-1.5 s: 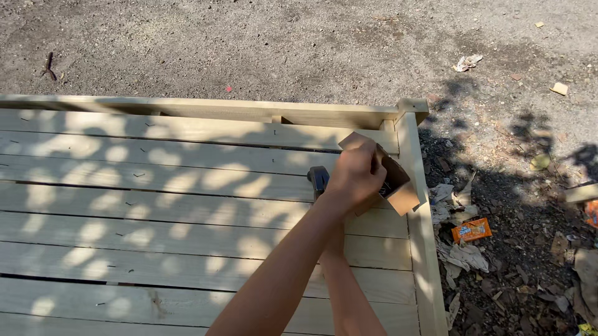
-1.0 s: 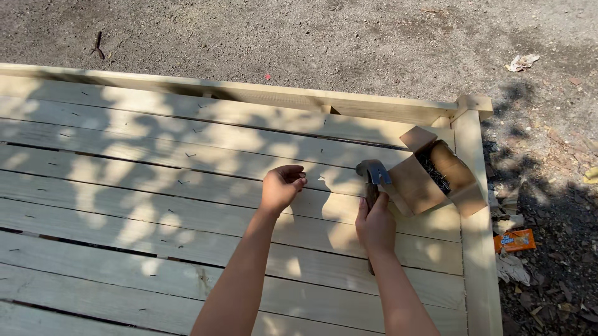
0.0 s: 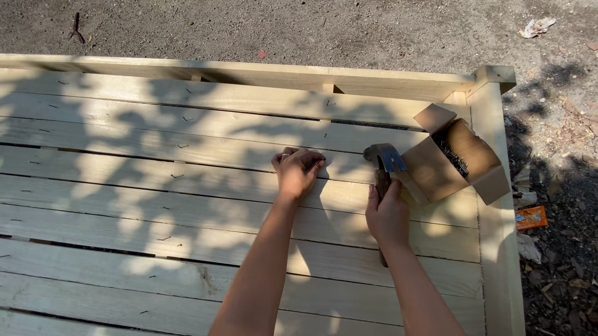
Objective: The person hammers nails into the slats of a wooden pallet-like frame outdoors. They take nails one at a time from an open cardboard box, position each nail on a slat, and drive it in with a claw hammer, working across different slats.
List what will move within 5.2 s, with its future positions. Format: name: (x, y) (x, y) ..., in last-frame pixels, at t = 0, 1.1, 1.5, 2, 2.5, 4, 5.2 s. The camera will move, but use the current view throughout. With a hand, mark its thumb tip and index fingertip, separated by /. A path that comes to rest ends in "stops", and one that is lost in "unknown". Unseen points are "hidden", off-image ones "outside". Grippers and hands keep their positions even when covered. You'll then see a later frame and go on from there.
claw hammer with wooden handle: (383, 182) (384, 182) (383, 182) (360, 186) (356, 183) (387, 210) (371, 192)
left hand: (323, 162)/(321, 160) (325, 162)/(323, 160) (325, 164)/(323, 161) (325, 165)/(327, 164) (327, 165)/(324, 166) (305, 158)/(300, 144) (441, 150)/(442, 147)
right hand: (371, 188)/(388, 182) (372, 187)/(388, 182) (371, 188)/(386, 181) (351, 192)/(361, 186) (345, 186)/(355, 181) (376, 213)/(388, 217) (357, 209)/(367, 207)

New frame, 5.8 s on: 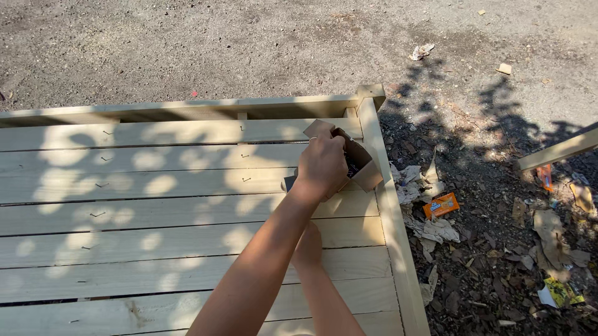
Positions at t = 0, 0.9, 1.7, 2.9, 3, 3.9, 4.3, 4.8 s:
claw hammer with wooden handle: (291, 185) (301, 206) (301, 207) (301, 205) (302, 205) (260, 215) (281, 219) (263, 212)
left hand: (335, 153)/(338, 150) (240, 208)/(242, 206) (245, 209)/(244, 206) (249, 205)/(242, 189) (250, 206)/(239, 186) (250, 205)/(237, 191) (231, 214)/(224, 199) (238, 225)/(236, 207)
right hand: (286, 217)/(298, 216) (292, 212)/(305, 212) (292, 212)/(306, 211) (291, 211)/(306, 211) (291, 211)/(306, 211) (252, 222)/(265, 220) (271, 222)/(283, 225) (254, 217)/(267, 222)

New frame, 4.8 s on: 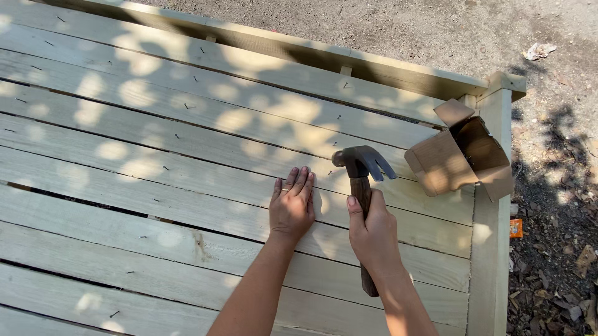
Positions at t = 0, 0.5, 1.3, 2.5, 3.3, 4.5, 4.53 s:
claw hammer with wooden handle: (361, 192) (381, 200) (495, 278) (314, 247) (365, 231) (362, 236) (362, 236)
open cardboard box of nails: (460, 155) (460, 155) (422, 166) (217, 192) (196, 224) stops
small metal nail: hidden hidden hidden hidden (308, 283) (331, 252) (330, 252)
left hand: (309, 193)/(312, 173) (311, 187)/(314, 169) (428, 175)/(426, 177) (200, 181)/(203, 179) (313, 207)/(304, 207) (319, 200)/(315, 197) (319, 199)/(315, 197)
right hand: (350, 195)/(359, 204) (370, 205)/(375, 211) (490, 267)/(476, 271) (302, 247)/(304, 250) (353, 229)/(364, 232) (350, 235)/(362, 236) (350, 234)/(362, 236)

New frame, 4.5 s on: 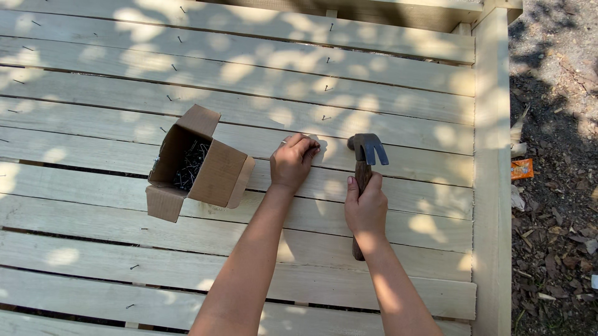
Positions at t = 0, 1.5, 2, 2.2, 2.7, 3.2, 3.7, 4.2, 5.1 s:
claw hammer with wooden handle: (363, 177) (341, 170) (343, 154) (331, 152) (317, 179) (358, 186) (363, 201) (362, 201) (351, 202)
small metal nail: (318, 146) (292, 148) stops
small metal nail: hidden hidden hidden hidden hidden (275, 146) (315, 174) stops
left hand: (318, 148)/(314, 146) (296, 150)/(301, 144) (206, 145)/(209, 137) (193, 143)/(198, 134) (187, 138)/(195, 130) (276, 145)/(276, 142) (313, 174)/(312, 174) stops
right hand: (351, 177)/(364, 178) (332, 167)/(350, 155) (326, 155)/(338, 156) (318, 159)/(328, 158) (304, 181)/(310, 185) (347, 183)/(348, 193) (352, 199)/(353, 208) (352, 199)/(353, 207) (339, 209)/(351, 205)

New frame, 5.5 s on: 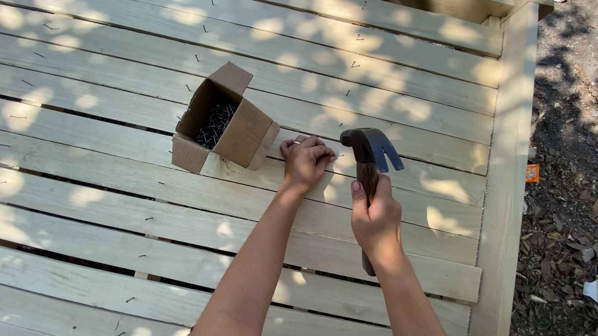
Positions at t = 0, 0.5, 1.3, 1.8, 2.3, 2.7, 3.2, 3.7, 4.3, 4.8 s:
claw hammer with wooden handle: (367, 180) (375, 178) (377, 179) (349, 175) (330, 162) (358, 165) (369, 182) (368, 194) stops
small metal nail: hidden hidden hidden hidden hidden hidden (308, 165) (325, 182) (327, 184) (329, 188)
left hand: (332, 156)/(332, 156) (311, 153)/(320, 147) (306, 154)/(320, 145) (306, 157)/(320, 138) (217, 109)/(221, 106) (211, 116)/(213, 114) (310, 158)/(301, 165) (323, 184)/(328, 176) (324, 182)/(325, 182) (327, 187)/(326, 186)
right hand: (356, 186)/(364, 184) (363, 187)/(371, 182) (360, 181)/(369, 176) (340, 176)/(350, 180) (318, 165)/(326, 162) (347, 168)/(350, 171) (358, 183)/(360, 188) (358, 193)/(360, 202) stops

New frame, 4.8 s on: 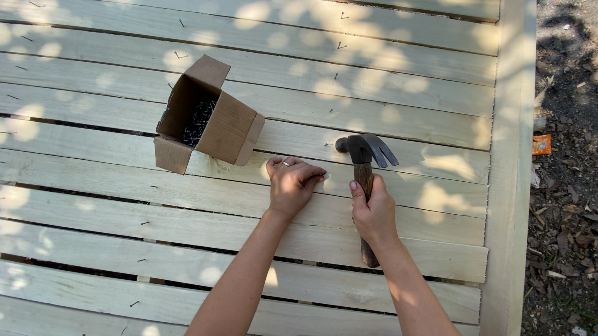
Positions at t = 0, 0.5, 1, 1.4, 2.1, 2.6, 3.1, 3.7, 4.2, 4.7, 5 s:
claw hammer with wooden handle: (363, 180) (358, 200) (344, 208) (354, 197) (244, 73) (233, 69) (287, 94) (252, 122) (258, 140) (241, 127) (293, 171)
open cardboard box of nails: (208, 119) (208, 119) (208, 119) (208, 119) (195, 93) (196, 80) (204, 107) (245, 169) (244, 160) stops
left hand: (322, 176)/(321, 175) (320, 175)/(316, 152) (292, 169)/(295, 142) (286, 165)/(294, 142) (217, 121)/(214, 113) (215, 112)/(216, 104) (224, 139)/(225, 136) (252, 136)/(255, 136) (260, 175)/(263, 176) (255, 150)/(254, 152) (229, 145)/(243, 138)
right hand: (352, 181)/(359, 187) (344, 208)/(358, 196) (337, 212)/(349, 202) (341, 199)/(356, 190) (222, 94)/(235, 83) (208, 88)/(221, 76) (261, 107)/(275, 102) (234, 128)/(250, 118) (253, 155)/(266, 141) (240, 145)/(256, 119) (290, 187)/(303, 169)

